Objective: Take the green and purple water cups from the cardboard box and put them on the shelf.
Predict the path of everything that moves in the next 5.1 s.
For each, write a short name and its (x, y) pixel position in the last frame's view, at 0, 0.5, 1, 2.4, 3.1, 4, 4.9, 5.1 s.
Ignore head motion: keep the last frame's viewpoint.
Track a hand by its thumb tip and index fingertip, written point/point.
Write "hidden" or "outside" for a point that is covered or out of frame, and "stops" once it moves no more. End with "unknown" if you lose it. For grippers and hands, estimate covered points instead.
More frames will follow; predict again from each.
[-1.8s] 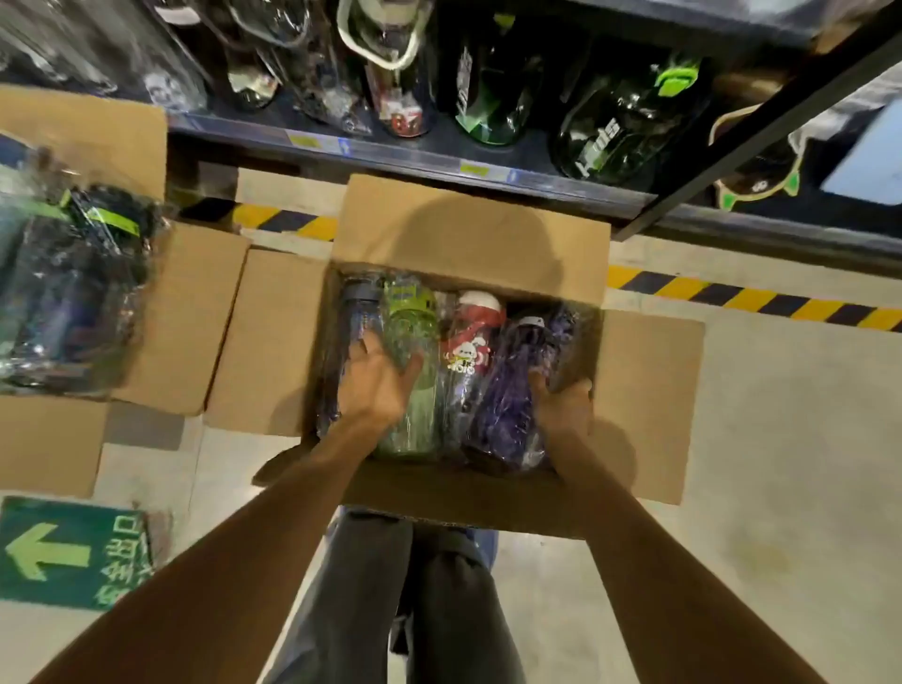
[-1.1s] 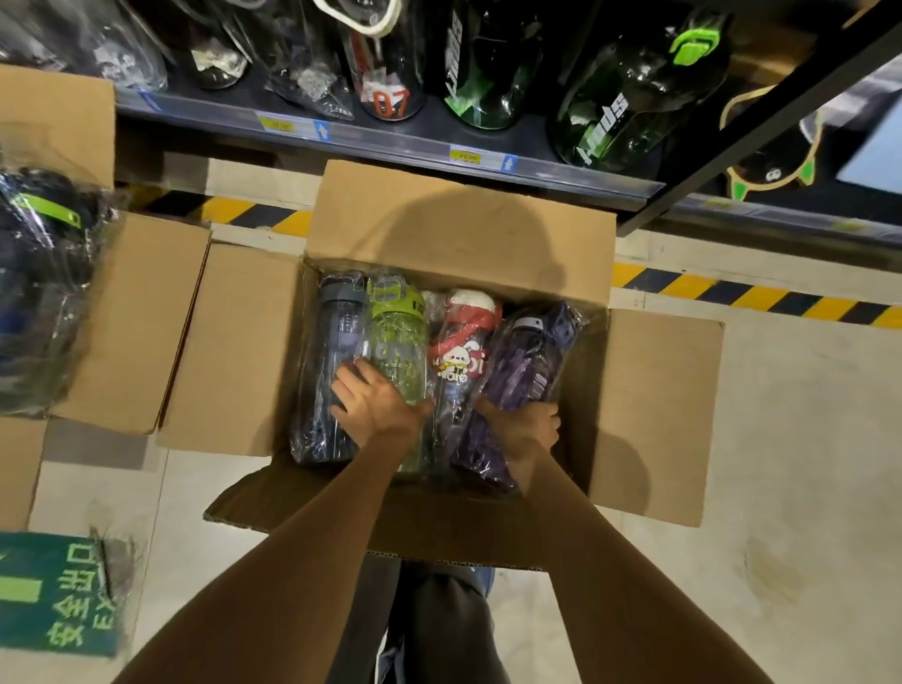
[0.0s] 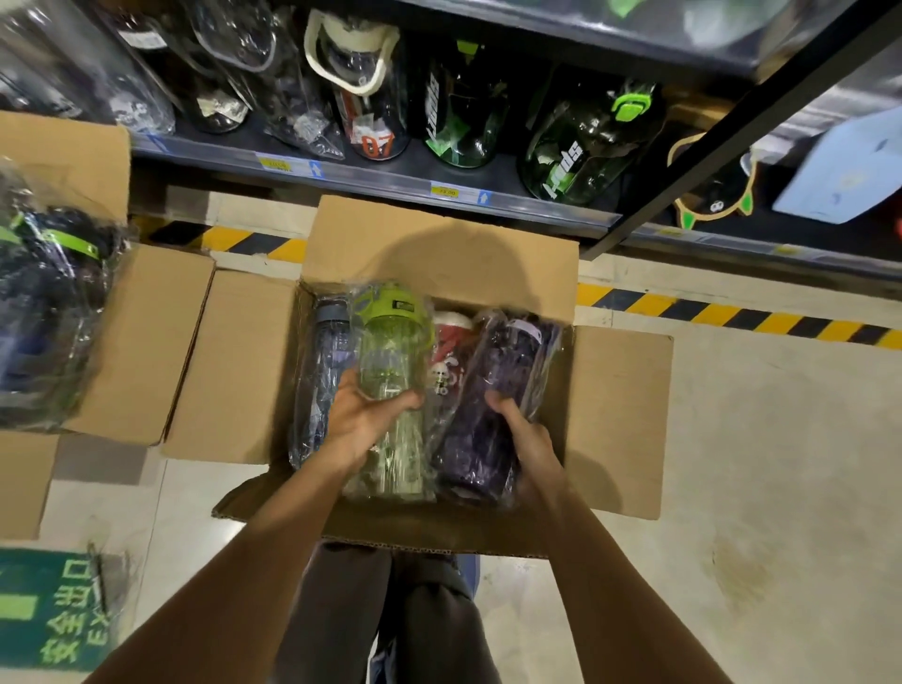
dark purple water cup: (492, 406) (780, 152) hidden hidden hidden hidden hidden hidden
right hand: (476, 400)/(482, 412) (674, 272)/(625, 243) unknown

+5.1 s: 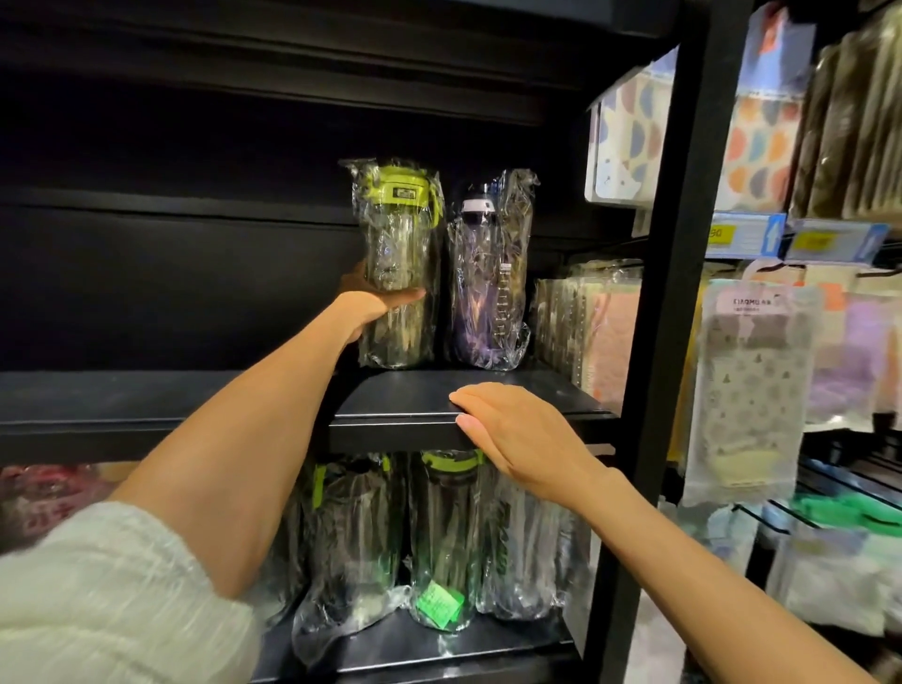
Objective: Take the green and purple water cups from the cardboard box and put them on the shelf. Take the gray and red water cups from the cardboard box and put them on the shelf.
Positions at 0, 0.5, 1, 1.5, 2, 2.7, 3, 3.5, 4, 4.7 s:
left hand: (424, 289)/(360, 259) (424, 292)/(359, 275) (349, 293)/(314, 258) outside/(183, 646) outside outside outside outside outside outside
right hand: (456, 408)/(456, 408) (454, 413)/(458, 410) (462, 408)/(456, 384) outside/(412, 629) outside outside outside outside outside outside

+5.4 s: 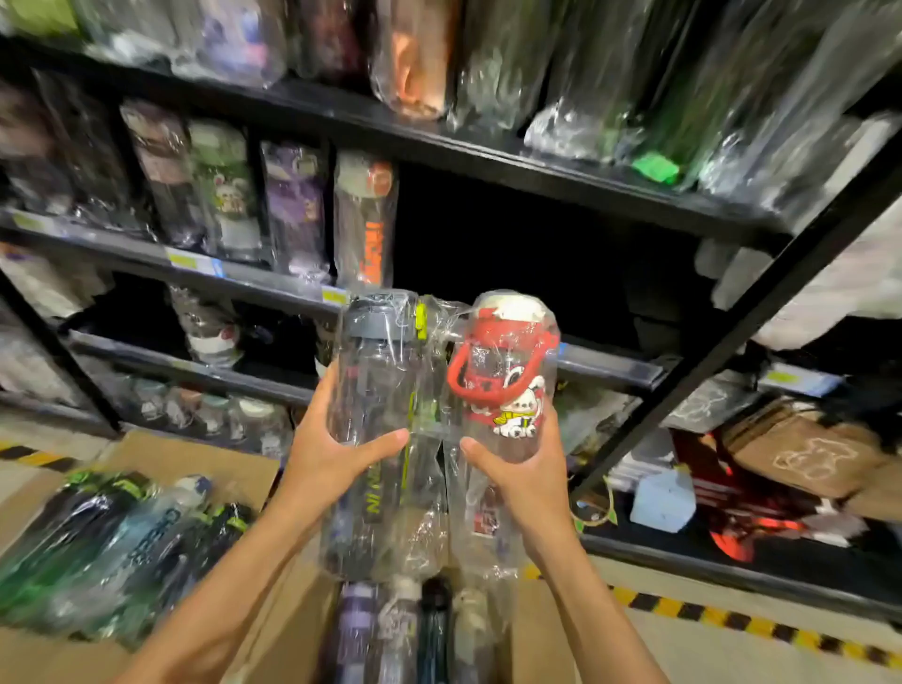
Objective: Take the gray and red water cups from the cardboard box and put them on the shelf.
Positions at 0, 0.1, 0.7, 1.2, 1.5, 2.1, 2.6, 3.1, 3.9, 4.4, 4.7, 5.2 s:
gray water cup with dark lid: (378, 434) (376, 374) outside hidden outside outside outside outside outside outside outside outside
red cartoon water cup: (500, 430) (516, 376) hidden hidden outside outside outside outside outside stops
left hand: (411, 434)/(339, 351) (412, 367)/(326, 273) unknown
right hand: (461, 442)/(525, 382) (474, 388)/(550, 328) unknown

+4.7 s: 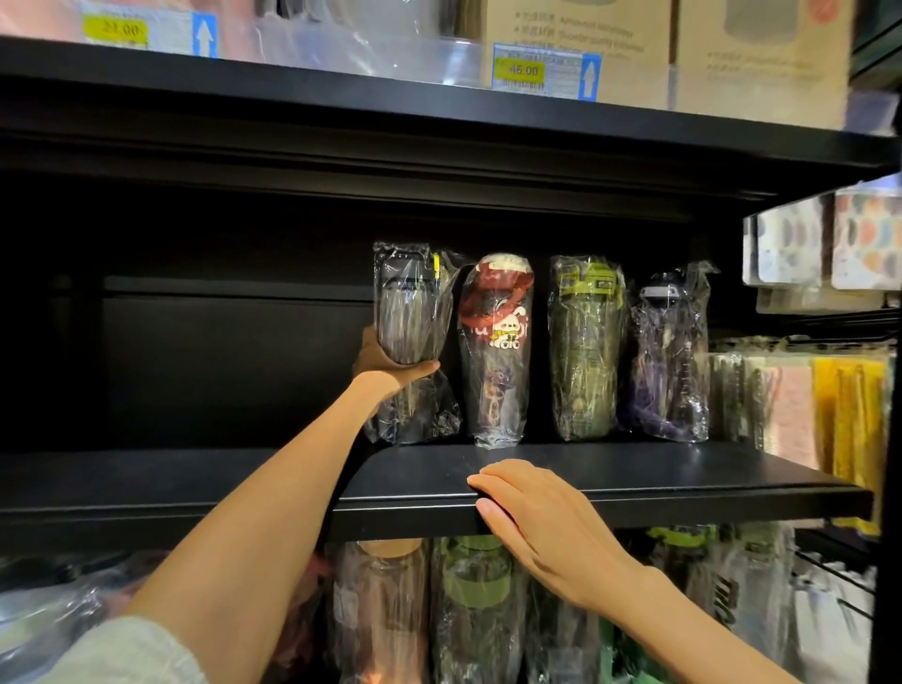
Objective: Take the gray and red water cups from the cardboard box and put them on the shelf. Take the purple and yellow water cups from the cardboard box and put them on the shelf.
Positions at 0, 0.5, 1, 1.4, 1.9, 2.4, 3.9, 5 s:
left hand: (435, 363)/(384, 328) (439, 366)/(372, 341) (382, 411)/(377, 366) outside/(367, 673) outside outside outside unknown
right hand: (481, 499)/(466, 483) (478, 501)/(465, 479) (506, 503)/(499, 476) outside/(575, 657) outside outside outside outside

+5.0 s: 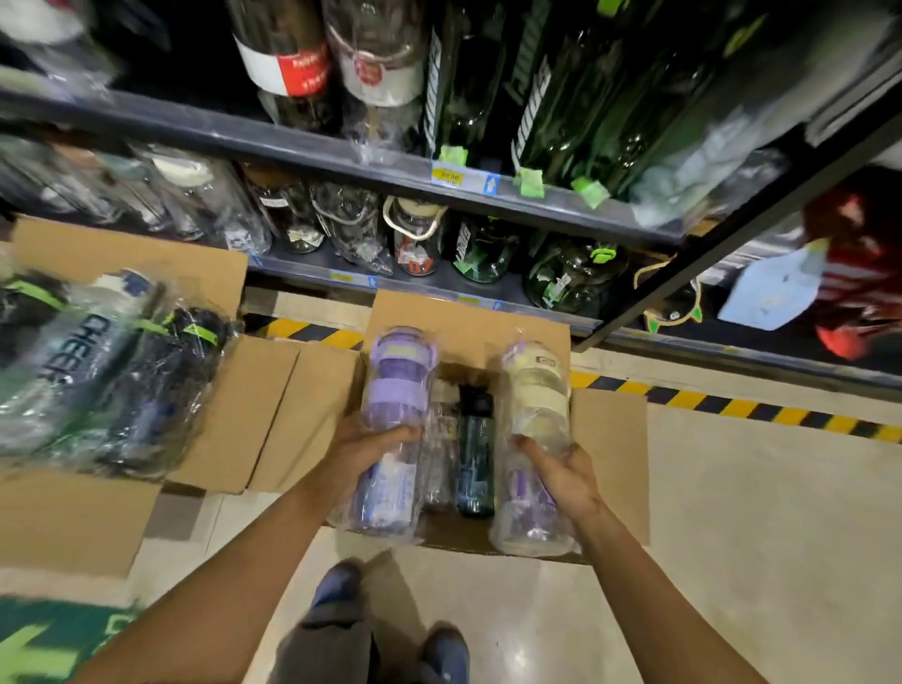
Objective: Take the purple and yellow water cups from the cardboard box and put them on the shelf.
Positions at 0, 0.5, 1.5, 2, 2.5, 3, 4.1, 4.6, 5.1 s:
water cup with pale yellow lid and band: (536, 446) (819, 48) hidden hidden hidden hidden hidden hidden hidden
left hand: (417, 437)/(410, 426) (269, 160)/(187, 76) unknown
right hand: (510, 440)/(533, 439) (599, 213)/(667, 155) unknown

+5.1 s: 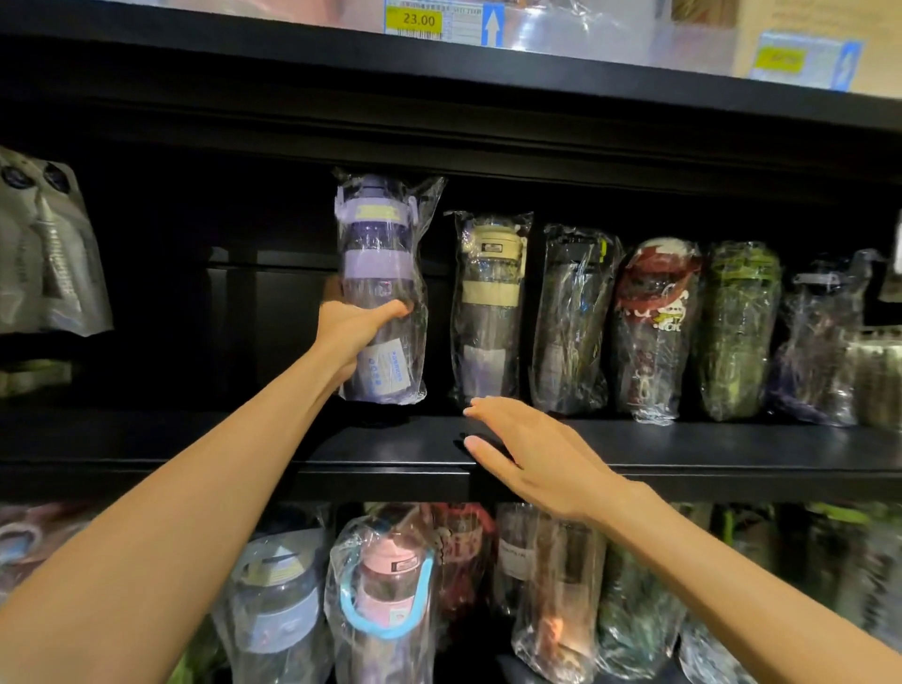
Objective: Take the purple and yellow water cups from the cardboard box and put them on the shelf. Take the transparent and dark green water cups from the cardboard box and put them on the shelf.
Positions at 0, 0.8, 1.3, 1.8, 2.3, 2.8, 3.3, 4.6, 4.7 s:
water cup with lavender lid and band: (381, 289) (396, 315) (401, 316) (401, 316) (401, 316) (401, 316) hidden hidden hidden
left hand: (408, 309)/(386, 306) (420, 333)/(376, 302) (432, 333)/(386, 310) (408, 314)/(376, 308) (424, 478)/(419, 413) outside outside outside outside
right hand: (468, 437)/(463, 400) (490, 471)/(484, 461) (492, 472)/(477, 455) (489, 473)/(482, 449) (569, 523)/(558, 479) outside outside outside outside

